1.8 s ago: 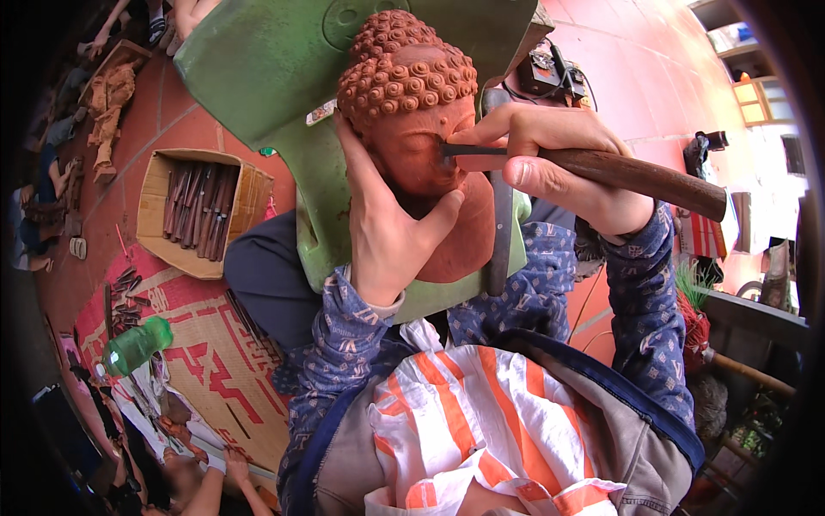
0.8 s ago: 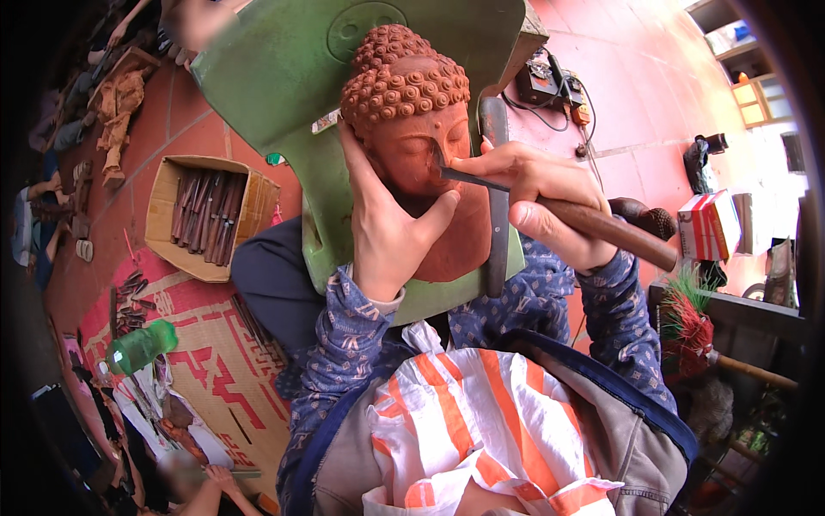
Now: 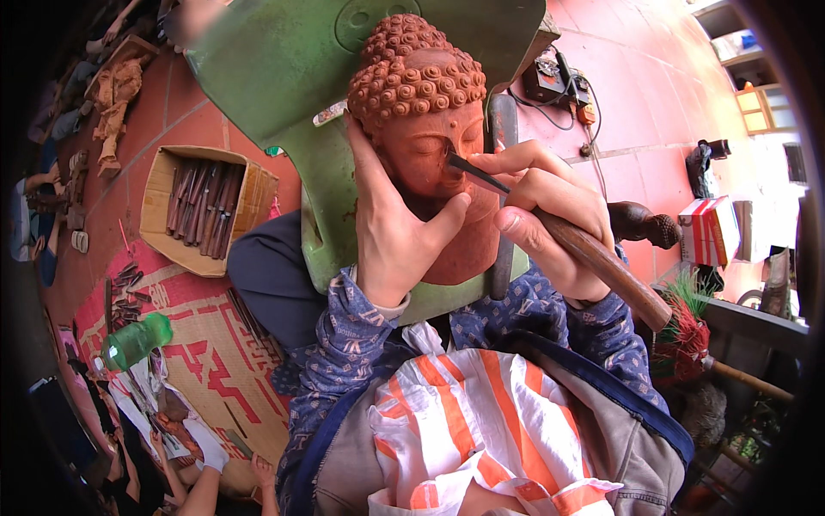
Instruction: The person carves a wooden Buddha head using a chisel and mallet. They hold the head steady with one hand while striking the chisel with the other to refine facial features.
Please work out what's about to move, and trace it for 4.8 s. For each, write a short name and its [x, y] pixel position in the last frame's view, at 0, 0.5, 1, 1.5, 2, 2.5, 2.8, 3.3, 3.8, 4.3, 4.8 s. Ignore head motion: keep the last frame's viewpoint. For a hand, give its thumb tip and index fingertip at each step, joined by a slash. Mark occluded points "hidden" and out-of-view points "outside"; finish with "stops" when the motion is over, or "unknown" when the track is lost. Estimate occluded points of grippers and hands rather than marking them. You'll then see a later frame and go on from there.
wooden-handled carving chisel: [557, 230] [569, 186] [537, 251] [540, 244] [571, 177] [577, 183] [574, 182] [573, 232] [524, 255] [508, 271] [526, 250]
right hand: [494, 224]/[507, 214] [531, 197]/[525, 206] [479, 246]/[503, 235] [480, 239]/[503, 226] [521, 189]/[525, 199] [512, 190]/[517, 193] [565, 195]/[542, 186] [545, 232]/[539, 214] [469, 239]/[481, 223] [458, 251]/[474, 235] [467, 243]/[487, 224]

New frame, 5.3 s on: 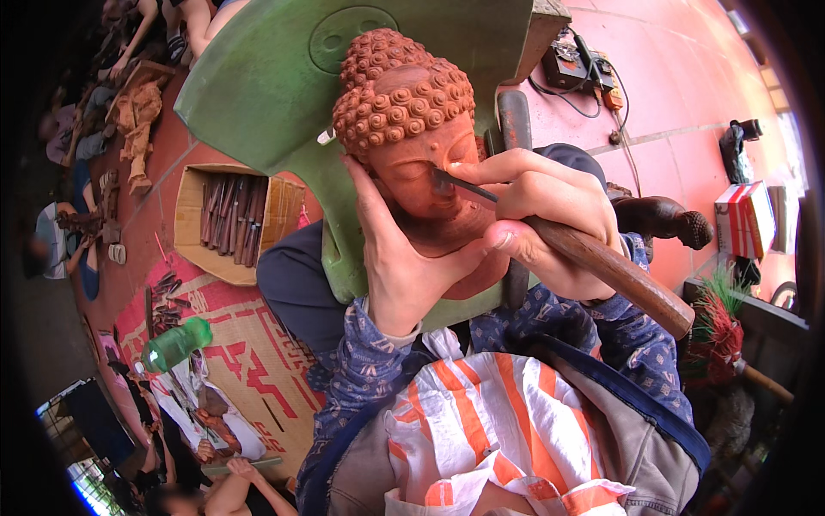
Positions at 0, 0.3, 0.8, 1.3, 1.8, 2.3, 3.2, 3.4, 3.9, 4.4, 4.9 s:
wooden-handled carving chisel: [558, 236] [564, 216] [538, 270] [536, 265] [563, 219] [564, 234] [573, 202] [577, 183] [552, 267] [567, 240] [562, 253]
left hand: [488, 241]/[348, 158] [491, 244]/[345, 158] [497, 247]/[348, 159] [500, 251]/[351, 160] [490, 241]/[349, 157] [491, 243]/[350, 157] [479, 236]/[347, 154] [481, 238]/[347, 155] [484, 239]/[350, 156] [468, 236]/[349, 168] [464, 245]/[373, 193]
right hand: [482, 244]/[499, 221] [480, 234]/[499, 206] [472, 264]/[495, 242] [467, 257]/[491, 236] [478, 227]/[493, 203] [473, 239]/[495, 209] [483, 210]/[495, 193] [501, 206]/[506, 199] [508, 267]/[512, 252] [546, 252]/[548, 206] [572, 295]/[527, 231]

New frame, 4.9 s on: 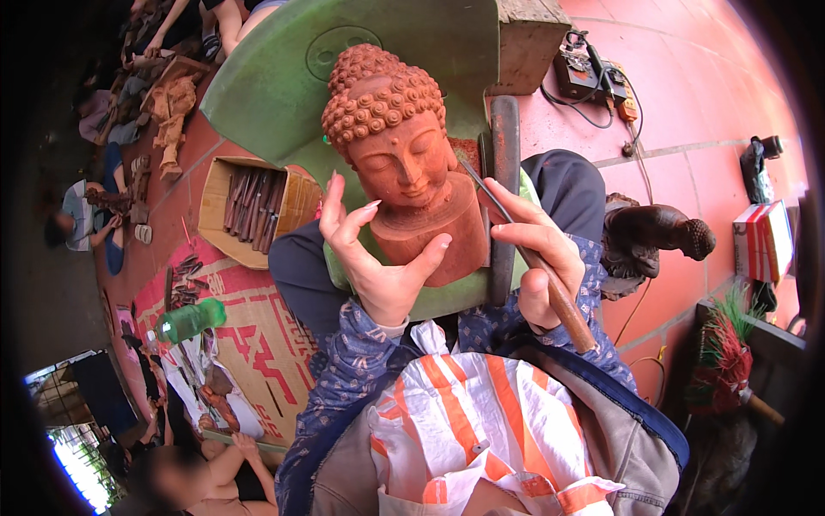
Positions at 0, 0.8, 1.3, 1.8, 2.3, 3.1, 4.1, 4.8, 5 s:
wooden-handled carving chisel: [526, 245] [465, 270] [462, 266] [465, 268] [457, 266] [471, 267] [465, 266] [471, 258] [468, 267]
left hand: [446, 239]/[354, 183] [453, 222]/[314, 140] unknown
right hand: [531, 285]/[496, 224] [428, 300]/[448, 275] [425, 297]/[447, 274] [432, 302]/[458, 274] [413, 303]/[443, 269] [436, 297]/[458, 272] [426, 295]/[452, 269] stops

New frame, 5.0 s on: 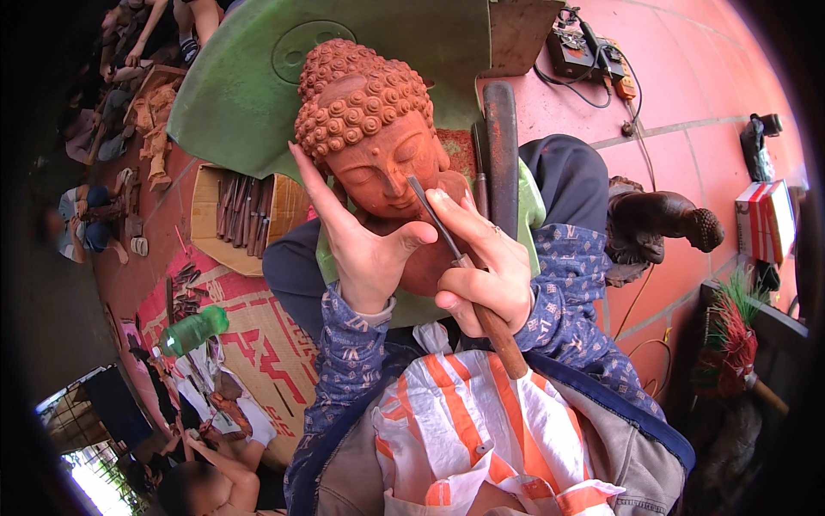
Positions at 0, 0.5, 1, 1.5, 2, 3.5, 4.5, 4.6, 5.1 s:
wooden-handled carving chisel: [469, 275] [464, 276] [461, 275] [445, 273] [585, 320] [304, 238] [369, 363] [367, 362] [365, 320]
reddish wooden Buddha head: [383, 161] [382, 161] [382, 160] [382, 160] [385, 165] [399, 164] stops
left hand: [439, 243]/[291, 150] [439, 240]/[296, 150] [433, 236]/[298, 150] [420, 228]/[300, 147] [475, 324]/[464, 287] [361, 255]/[364, 246] [439, 332]/[431, 321] [441, 332]/[432, 321] [402, 297]/[402, 280]
right hand: [427, 307]/[453, 277] [428, 310]/[452, 282] [424, 310]/[452, 281] [402, 298]/[430, 267] [603, 361]/[532, 293] [464, 252]/[453, 203] [479, 289]/[490, 271] [474, 300]/[479, 276] [458, 243]/[477, 181]

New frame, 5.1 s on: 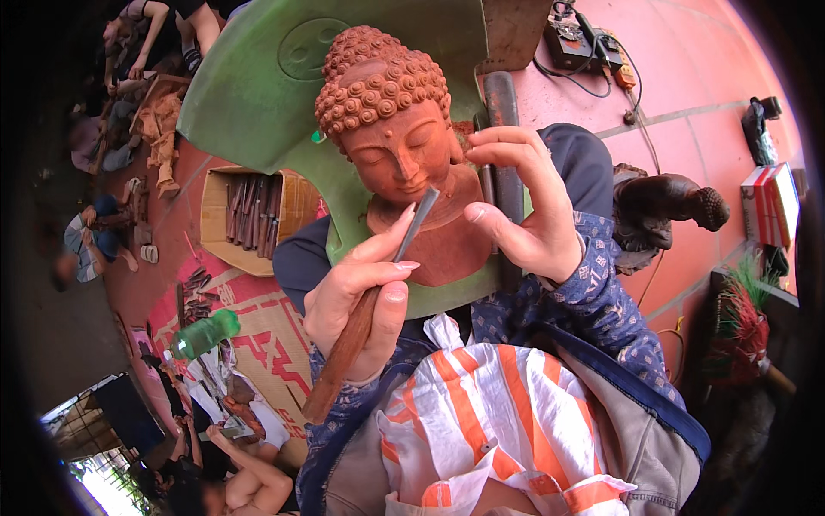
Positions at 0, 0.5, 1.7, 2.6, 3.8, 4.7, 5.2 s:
wooden-handled carving chisel: [370, 304] [408, 297] [353, 283] [358, 294] [315, 265] [343, 297] [318, 272]
left hand: [406, 280]/[405, 264] [424, 254]/[410, 243] [386, 226]/[380, 227] [387, 239]/[380, 237] [368, 208]/[367, 214] [382, 228]/[369, 232] [368, 212]/[363, 220]
right hand: [460, 227]/[476, 165] [416, 261]/[453, 119] [417, 264]/[451, 125] stops

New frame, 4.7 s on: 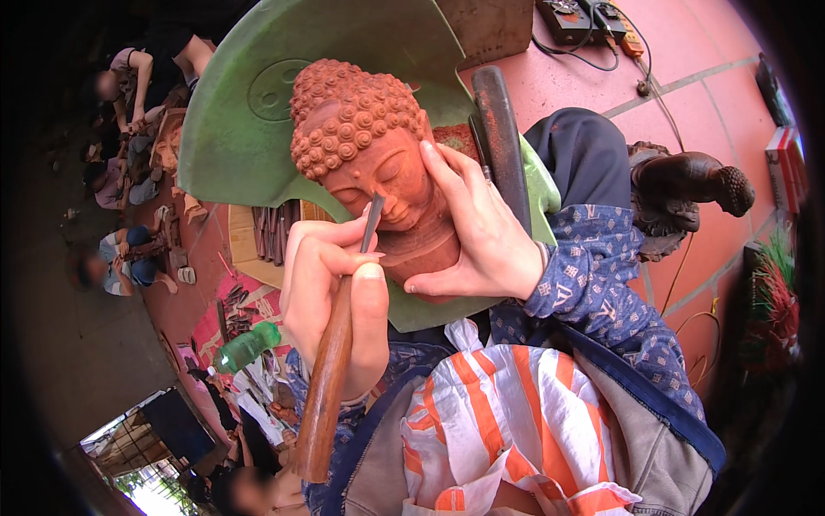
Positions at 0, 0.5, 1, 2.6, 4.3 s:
wooden-handled carving chisel: [338, 329] [313, 310] [297, 291] [374, 328] [325, 313]
left hand: [365, 265]/[359, 266] [350, 251]/[351, 256] [334, 266]/[340, 265] [389, 267]/[380, 271] [355, 264]/[352, 261]

